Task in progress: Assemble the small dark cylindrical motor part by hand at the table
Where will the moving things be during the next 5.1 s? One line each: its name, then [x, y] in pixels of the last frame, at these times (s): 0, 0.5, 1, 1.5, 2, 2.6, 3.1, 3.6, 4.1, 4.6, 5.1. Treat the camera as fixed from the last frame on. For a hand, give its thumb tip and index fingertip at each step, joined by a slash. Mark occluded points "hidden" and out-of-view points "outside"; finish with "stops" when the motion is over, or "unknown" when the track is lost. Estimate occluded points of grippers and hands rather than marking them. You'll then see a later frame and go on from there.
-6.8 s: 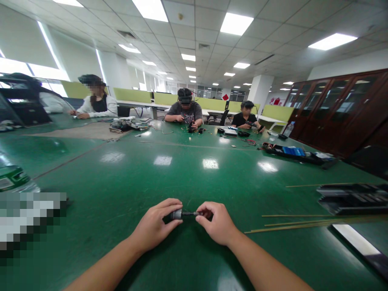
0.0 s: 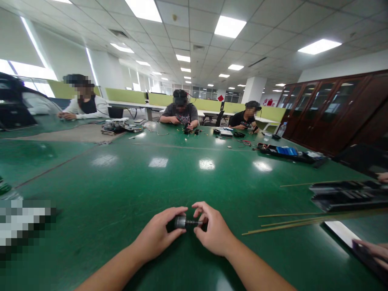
right hand: [199, 230]/[194, 209] [193, 230]/[191, 220] [192, 230]/[189, 224] [192, 228]/[189, 224] stops

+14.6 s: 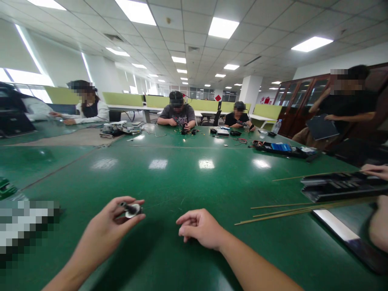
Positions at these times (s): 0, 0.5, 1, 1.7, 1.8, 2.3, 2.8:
right hand: [181, 232]/[178, 223] [190, 222]/[187, 205] [186, 220]/[184, 212] [184, 218]/[182, 214] stops

